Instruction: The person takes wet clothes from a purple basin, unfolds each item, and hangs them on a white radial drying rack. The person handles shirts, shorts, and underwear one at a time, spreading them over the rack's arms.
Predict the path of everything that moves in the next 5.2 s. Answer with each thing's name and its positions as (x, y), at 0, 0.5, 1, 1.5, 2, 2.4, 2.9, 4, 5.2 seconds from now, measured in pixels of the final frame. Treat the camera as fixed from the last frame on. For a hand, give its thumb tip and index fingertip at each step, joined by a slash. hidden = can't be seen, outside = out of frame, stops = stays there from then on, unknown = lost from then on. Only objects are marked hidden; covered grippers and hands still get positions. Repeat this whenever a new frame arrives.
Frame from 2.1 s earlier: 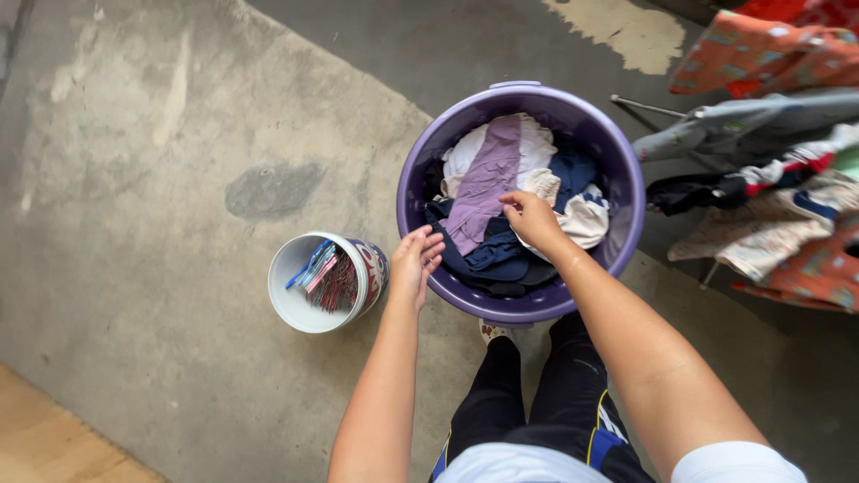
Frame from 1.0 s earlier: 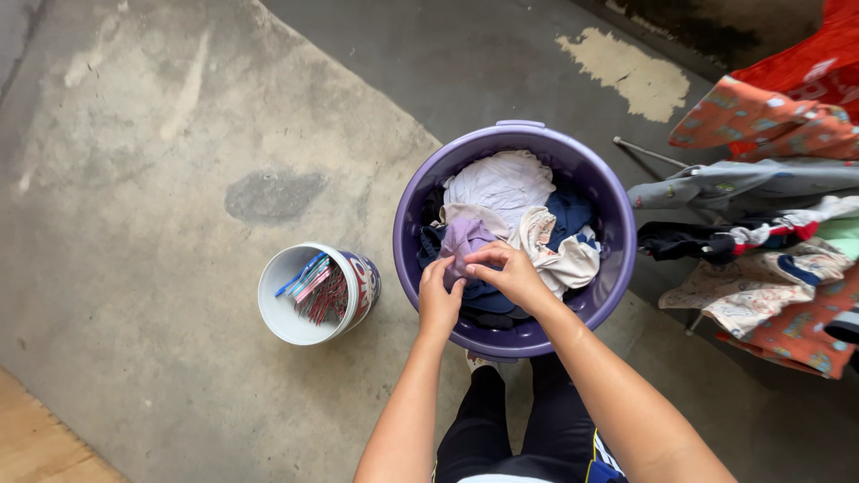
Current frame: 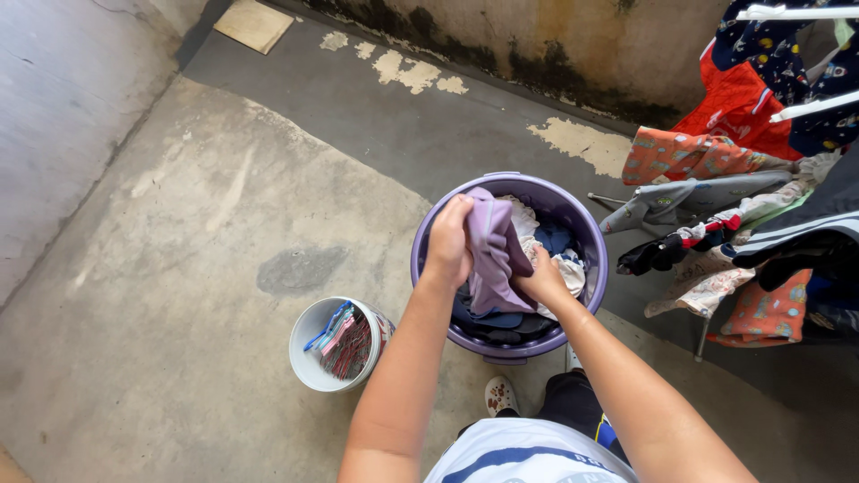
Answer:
lilac shorts: (494, 255) (501, 231) (513, 250) (466, 251) (463, 191) (503, 270) (511, 274) (367, 188) (501, 206)
left hand: (467, 199)/(476, 202) (465, 237)/(472, 232) (496, 312)/(507, 307) (420, 319)/(411, 275) (419, 238)/(416, 212) (420, 299)/(419, 299) (417, 293)/(422, 289) (210, 208)/(223, 170) (426, 142)/(471, 143)
right hand: (509, 276)/(537, 241) (534, 211)/(516, 207) (539, 179)/(512, 196) (569, 275)/(566, 253) (518, 218)/(525, 180) (552, 271)/(558, 260) (607, 236)/(627, 241) (486, 254)/(487, 250) (620, 169)/(543, 179)

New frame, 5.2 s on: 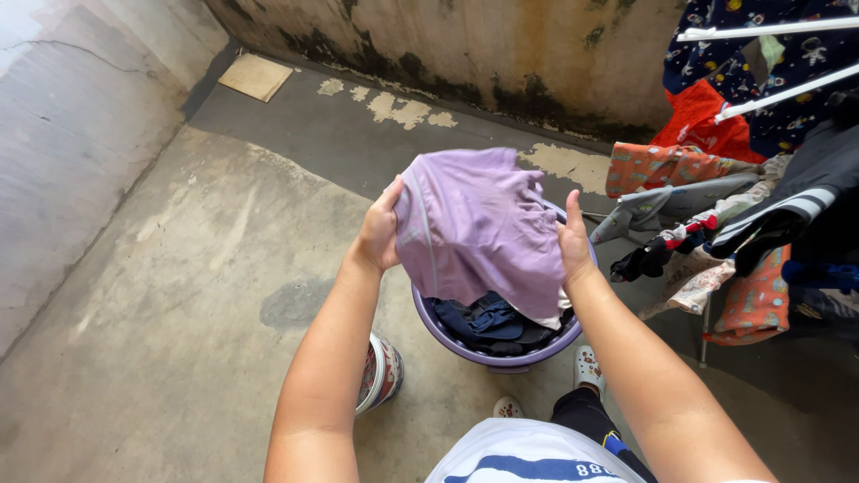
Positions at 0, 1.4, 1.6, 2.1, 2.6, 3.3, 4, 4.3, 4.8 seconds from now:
lilac shorts: (481, 231) (739, 40) (756, 53) (733, 67) (735, 58) (756, 71) stops
cream patterned pants with blue cuffs: (553, 314) (553, 314) (553, 314) (553, 314) (553, 314) (553, 314) (529, 296) (514, 279) (457, 268)
left hand: (401, 176)/(440, 175) (676, 2)/(675, 0) (694, 5)/outside (675, 23)/outside (633, 52)/(628, 28) (456, 238)/(455, 233) (448, 293)/(451, 291) (464, 285)/(468, 285) (449, 248)/(454, 247)
right hand: (577, 188)/(512, 202) outside outside outside (801, 13)/outside (518, 232)/(517, 225) (506, 300)/(515, 293) (483, 287)/(489, 280) (462, 257)/(464, 252)

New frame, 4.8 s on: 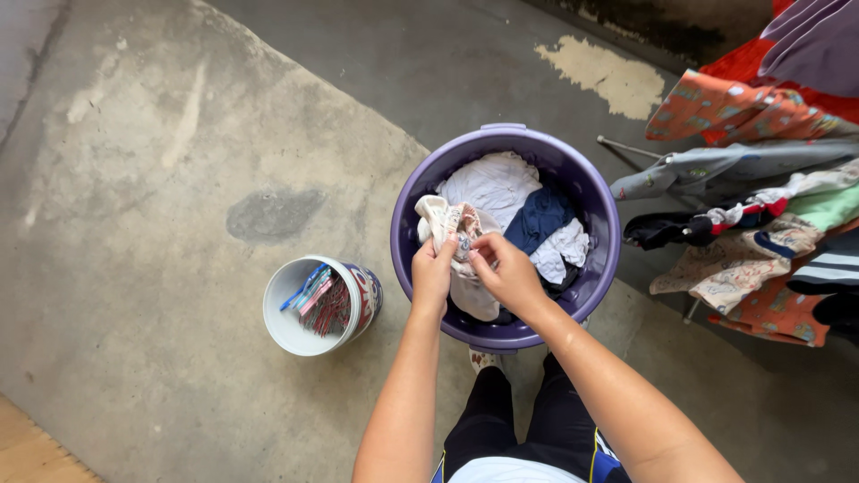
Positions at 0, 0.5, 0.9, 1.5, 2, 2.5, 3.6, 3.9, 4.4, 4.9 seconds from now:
cream patterned pants with blue cuffs: (459, 248) (503, 249) (512, 258) (559, 223) (570, 219) (573, 213) (538, 253) (544, 241) (555, 272) (531, 268)
left hand: (452, 237)/(458, 230) (527, 288)/(528, 262) (502, 258)/(496, 241) (550, 240)/(533, 224) (569, 209)/(571, 180) (575, 236)/(562, 216) (522, 243)/(506, 229) (545, 245)/(540, 215) (542, 242)/(546, 227) (525, 226)/(549, 218)
right hand: (469, 257)/(473, 245) (503, 239)/(511, 222) (526, 262)/(534, 252) (586, 232)/(602, 218) (619, 228)/(630, 187) (630, 182)/(639, 167) (556, 258)/(544, 233) (580, 237)/(592, 210) (593, 271)/(561, 262) (588, 270)/(585, 235)

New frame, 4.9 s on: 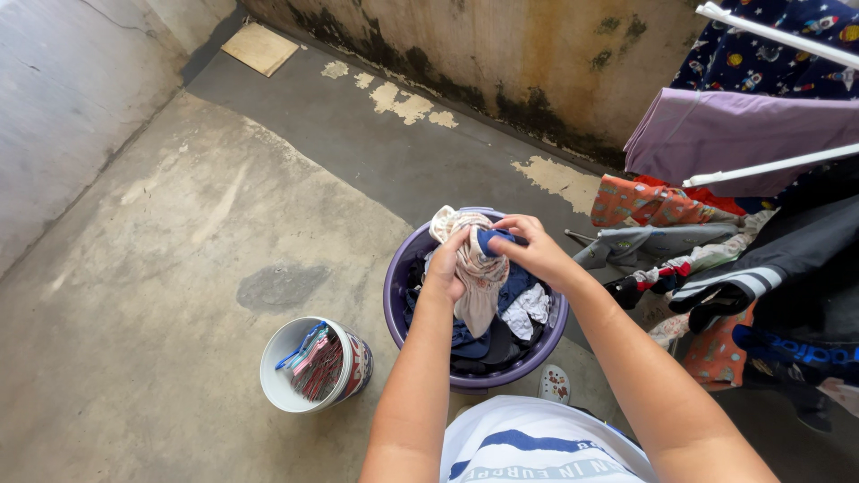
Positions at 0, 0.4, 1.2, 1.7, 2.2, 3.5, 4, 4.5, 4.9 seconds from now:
cream patterned pants with blue cuffs: (474, 266) (479, 260) (528, 204) (477, 259) (498, 256) (498, 252) (481, 261) (508, 267) (485, 278)
left hand: (466, 228)/(481, 226) (459, 251)/(445, 249) (436, 277)/(440, 273) (493, 243)/(497, 242) (486, 251)/(474, 238) (499, 245)/(501, 235) (459, 250)/(451, 247) (499, 263)/(496, 246) (473, 262)/(478, 250)
right hand: (496, 243)/(498, 230) (485, 211)/(493, 211) (646, 112)/(637, 110) (497, 268)/(498, 225) (500, 237)/(494, 227) (503, 235)/(515, 228) (487, 246)/(474, 234) (509, 236)/(518, 231) (488, 249)/(477, 242)

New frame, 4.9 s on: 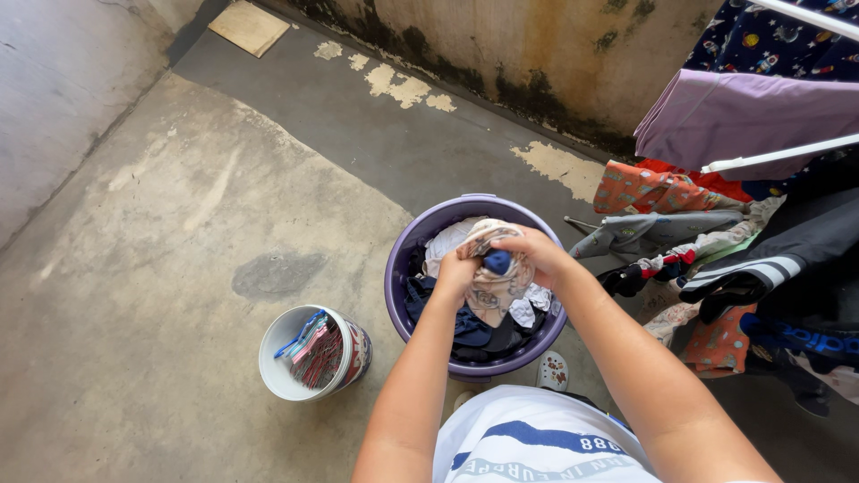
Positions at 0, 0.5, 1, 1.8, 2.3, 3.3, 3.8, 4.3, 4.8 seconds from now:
cream patterned pants with blue cuffs: (494, 272) (488, 273) (489, 218) (440, 267) (468, 257) (502, 170) (523, 237) (631, 171) (738, 158)
left hand: (481, 256)/(486, 243) (457, 222)/(484, 224) (387, 237)/(398, 231) (460, 249)/(464, 243) (414, 284)/(408, 272) (404, 200)/(415, 160) (454, 215)/(461, 227) (579, 165)/(597, 171) (736, 143)/(745, 149)
right hand: (499, 243)/(487, 235) (506, 226)/(500, 227) (634, 158)/(636, 164) (441, 265)/(444, 219) (494, 224)/(489, 221) (649, 153)/(614, 130) (652, 211)/(644, 216) (829, 97)/(815, 102) outside

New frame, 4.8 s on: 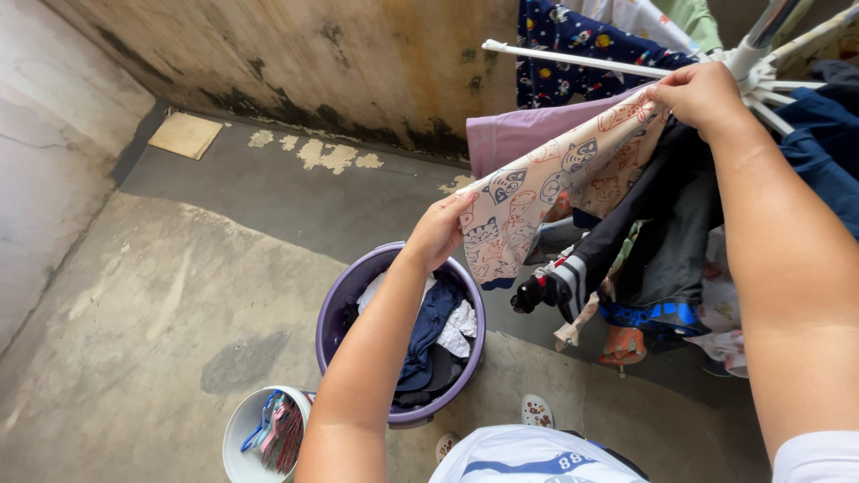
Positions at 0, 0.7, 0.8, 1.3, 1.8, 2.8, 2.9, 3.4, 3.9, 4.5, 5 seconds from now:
cream patterned pants with blue cuffs: (557, 177) (554, 195) (552, 196) (548, 198) (537, 235) stops
navy blue garment: (429, 326) (429, 326) (429, 326) (429, 326) (429, 326) (432, 345) (426, 340) (409, 323) (406, 330) (406, 312) (429, 330)
left hand: (468, 192)/(486, 191) (501, 198)/(509, 192) (501, 200)/(507, 192) (459, 223)/(458, 208) (345, 306)/(346, 300) (354, 365)/(359, 362) (361, 364)/(366, 360) (377, 354)/(370, 349) (343, 325)/(354, 325) (361, 320)/(373, 320) (377, 341)/(366, 324)
right hand: (649, 92)/(654, 94) (650, 124)/(637, 122) (656, 122)/(643, 123) (539, 153)/(531, 142) (378, 284)/(374, 275) (401, 346)/(404, 336) (389, 334)/(393, 326) (357, 290)/(352, 286) (376, 329)/(375, 312) (360, 349)/(360, 339) (387, 316)/(391, 316)

